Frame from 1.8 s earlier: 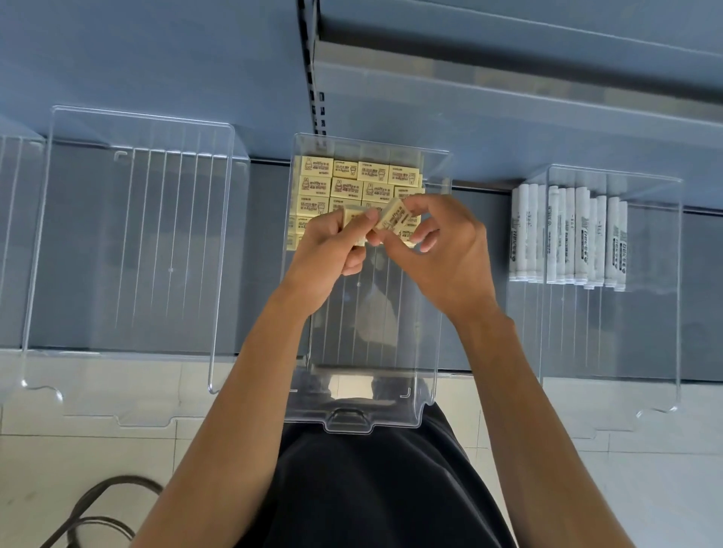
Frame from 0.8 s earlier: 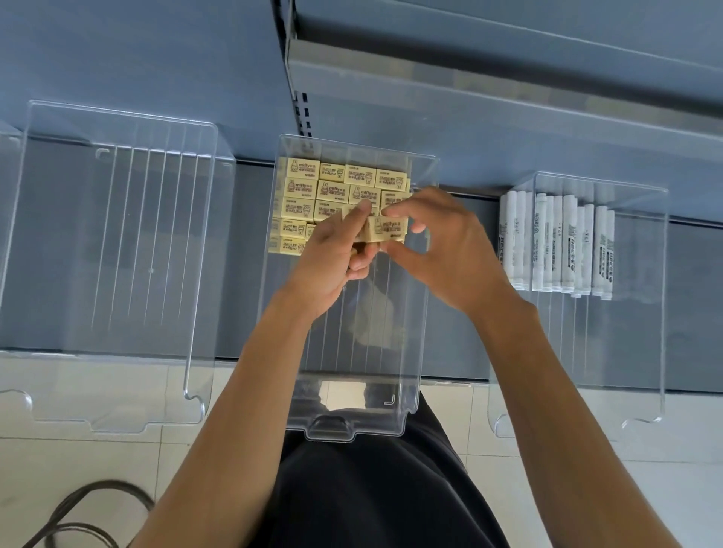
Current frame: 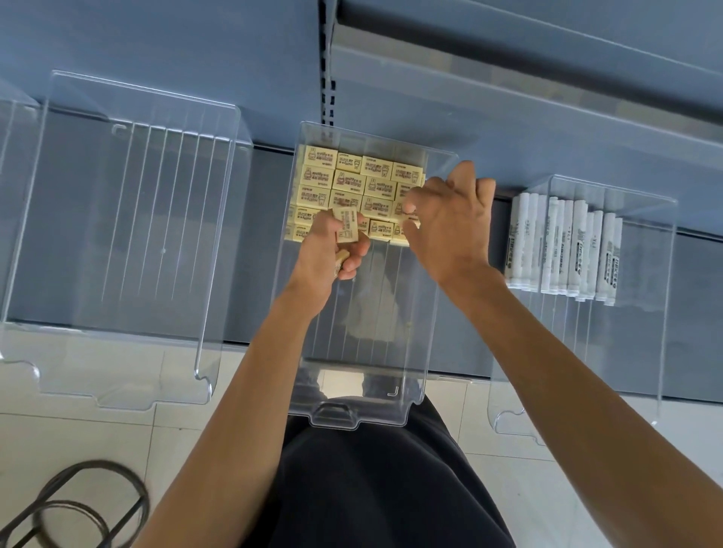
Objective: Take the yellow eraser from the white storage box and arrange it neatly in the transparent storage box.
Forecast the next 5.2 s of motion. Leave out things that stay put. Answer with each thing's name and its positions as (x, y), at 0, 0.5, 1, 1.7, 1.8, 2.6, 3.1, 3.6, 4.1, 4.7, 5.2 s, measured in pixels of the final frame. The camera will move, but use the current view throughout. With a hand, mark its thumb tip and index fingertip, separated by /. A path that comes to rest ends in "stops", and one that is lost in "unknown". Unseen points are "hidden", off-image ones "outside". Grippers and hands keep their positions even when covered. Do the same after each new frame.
yellow eraser: (347, 225) (358, 224) (357, 234) (344, 197) (341, 207) (337, 214) (339, 213) (337, 214) (340, 216) (338, 235) (334, 230)
small yellow eraser: hidden hidden hidden hidden hidden hidden hidden (361, 171) (362, 182) (359, 203) (354, 246)
left hand: (336, 225)/(364, 224) (359, 235)/(348, 224) (341, 245)/(350, 210) (340, 198)/(339, 194) (332, 210)/(343, 200) (325, 213)/(340, 201) (327, 213)/(341, 204) (327, 214)/(339, 198) (328, 216)/(338, 198) (329, 232)/(343, 223) (326, 236)/(328, 217)
right hand: (417, 220)/(418, 214) (364, 235)/(357, 208) (357, 252)/(363, 231) (357, 213)/(354, 187) (369, 201)/(358, 175) (351, 167)/(343, 149) (350, 166)/(345, 151) (355, 170)/(355, 165) (354, 177)/(351, 174) (374, 195)/(364, 187) (355, 245)/(363, 240)

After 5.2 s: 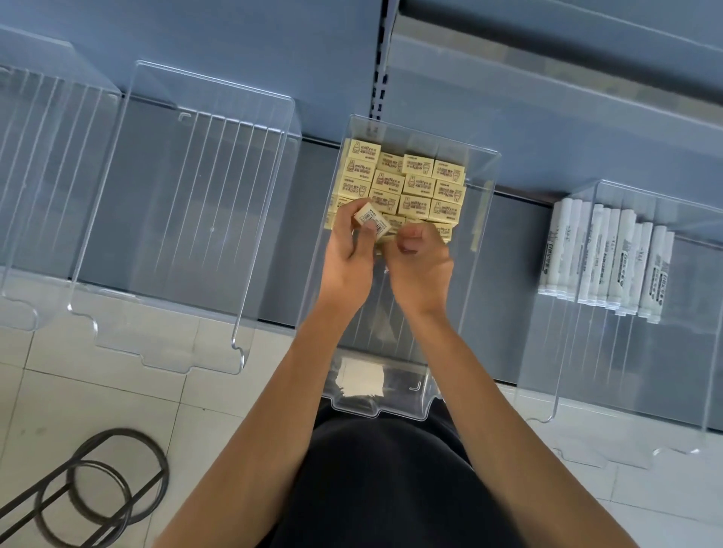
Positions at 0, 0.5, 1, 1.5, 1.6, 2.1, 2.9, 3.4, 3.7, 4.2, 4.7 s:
yellow eraser: (372, 220) (354, 247) (351, 260) (355, 254) (358, 252) (377, 254) (385, 253) (386, 252) (387, 252) (391, 235) (395, 213)
small yellow eraser: (389, 238) (381, 240) (365, 233) (364, 231) (364, 231) (364, 231) (364, 231) (364, 231) (364, 231) hidden hidden
small yellow eraser: hidden hidden (414, 240) (411, 243) (412, 244) (410, 231) (413, 231) (415, 225) (417, 223) hidden hidden
left hand: (363, 225)/(367, 208) (347, 252)/(351, 230) (344, 261)/(351, 247) (346, 253)/(351, 239) (350, 250)/(353, 237) (365, 250)/(384, 239) (375, 249)/(391, 241) (376, 247)/(390, 234) (381, 247)/(393, 233) (375, 231)/(375, 238) (385, 222)/(386, 213)
right hand: (391, 236)/(398, 232) (392, 240)/(394, 234) (375, 249)/(361, 244) (411, 252)/(417, 236) (414, 251)/(418, 238) (417, 228)/(412, 227) (415, 248)/(408, 229) (421, 234)/(419, 227) (417, 239)/(409, 230) (400, 242)/(403, 224) (404, 223)/(406, 214)

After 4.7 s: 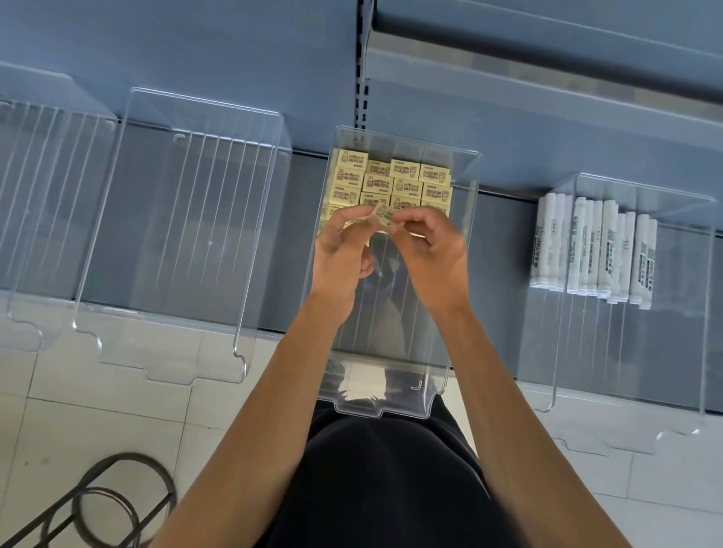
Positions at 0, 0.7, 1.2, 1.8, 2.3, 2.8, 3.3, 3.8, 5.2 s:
yellow eraser: (384, 215) (387, 165) (374, 163) (376, 160) (373, 158) (376, 164) (386, 169) stops
left hand: (375, 224)/(375, 215) (364, 217)/(378, 209) (356, 221)/(370, 210) (355, 219)/(371, 209) (357, 220)/(372, 209) (354, 222)/(371, 209) (366, 237)/(374, 215) (379, 251)/(368, 228) (370, 269)/(362, 226)
right hand: (394, 224)/(395, 215) (391, 177)/(396, 158) (378, 171)/(382, 151) (379, 176)/(382, 155) (372, 178)/(366, 160) (380, 177)/(376, 170) (384, 211)/(379, 211) (385, 247)/(385, 229) (394, 249)/(394, 248)

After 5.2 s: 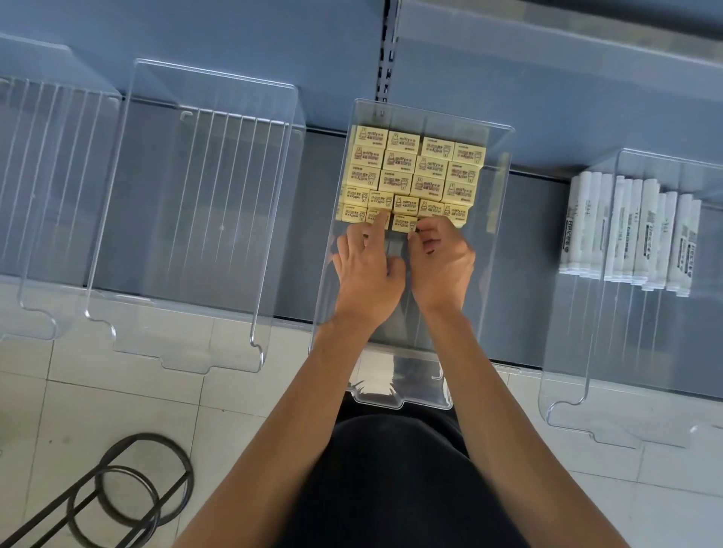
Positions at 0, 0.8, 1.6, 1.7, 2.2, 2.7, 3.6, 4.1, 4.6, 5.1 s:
left hand: (389, 254)/(381, 208) (348, 250)/(353, 205) (324, 261)/(323, 208) (279, 298)/(273, 245) outside outside outside outside outside outside
right hand: (414, 233)/(415, 231) (394, 225)/(404, 226) (350, 238)/(354, 214) (312, 276)/(311, 241) outside outside outside outside outside outside

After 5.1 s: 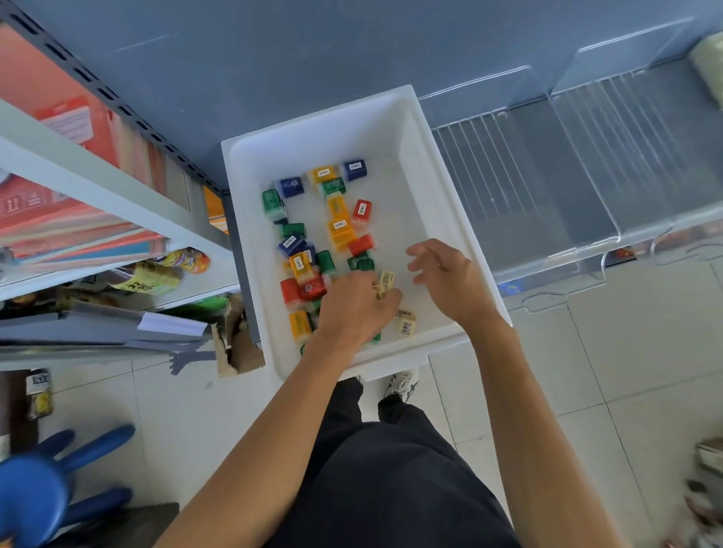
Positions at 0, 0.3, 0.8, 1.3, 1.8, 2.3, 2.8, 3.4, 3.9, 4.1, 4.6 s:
handful of small yellow erasers: (406, 323) (406, 323) (409, 323) (415, 314) (411, 319) (399, 249) (605, 332) outside outside outside outside
left hand: (392, 286)/(380, 303) (399, 270)/(391, 278) (400, 295)/(391, 282) (423, 322)/(422, 295) (414, 330)/(409, 313) (405, 241)/(414, 245) (618, 305)/(647, 322) outside outside outside outside
right hand: (424, 252)/(405, 254) (416, 261)/(404, 260) (421, 252)/(410, 248) (428, 256)/(415, 249) (433, 257)/(423, 249) (458, 264)/(446, 253) (659, 364)/(646, 350) outside outside outside outside

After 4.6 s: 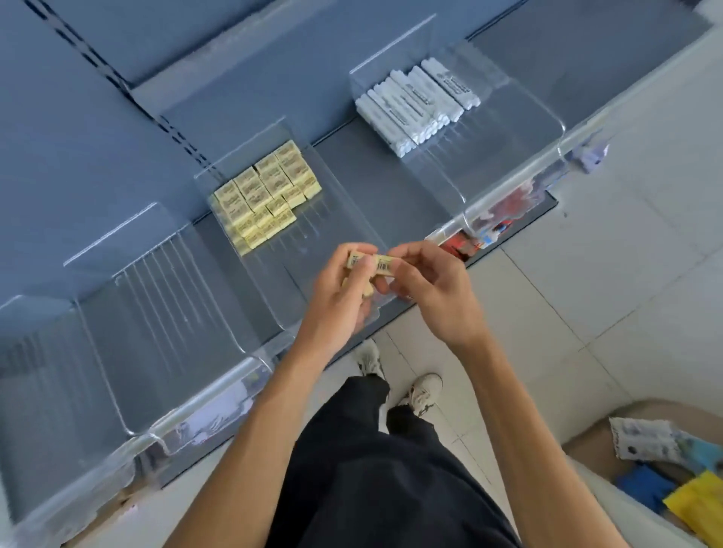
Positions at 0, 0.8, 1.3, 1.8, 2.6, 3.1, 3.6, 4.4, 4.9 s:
small yellow eraser: hidden (281, 220) (281, 220) (281, 220) (273, 217) (265, 210) (265, 210) (265, 210) hidden
handful of small yellow erasers: (359, 267) (280, 216) (264, 237) (267, 233) (263, 236) (269, 239) (270, 241) (276, 224) (283, 229)
small yellow eraser: (385, 266) (295, 198) (288, 198) (295, 203) (290, 206) (295, 209) (288, 205) stops
small yellow eraser: hidden hidden hidden hidden hidden hidden hidden (274, 218) (288, 211)
left hand: (369, 262)/(382, 260) (284, 207)/(291, 196) (261, 227)/(271, 228) (266, 225)/(270, 222) (262, 227)/(268, 225) (269, 231)/(276, 229) (271, 231)/(279, 232) (266, 215)/(277, 209) (267, 205)/(282, 209)
right hand: (393, 266)/(387, 265) (299, 204)/(301, 198) (293, 198)/(291, 190) (300, 203)/(303, 202) (294, 206)/(292, 205) (308, 209)/(304, 203) (299, 204)/(298, 200) (281, 213)/(275, 213) (295, 207)/(282, 206)

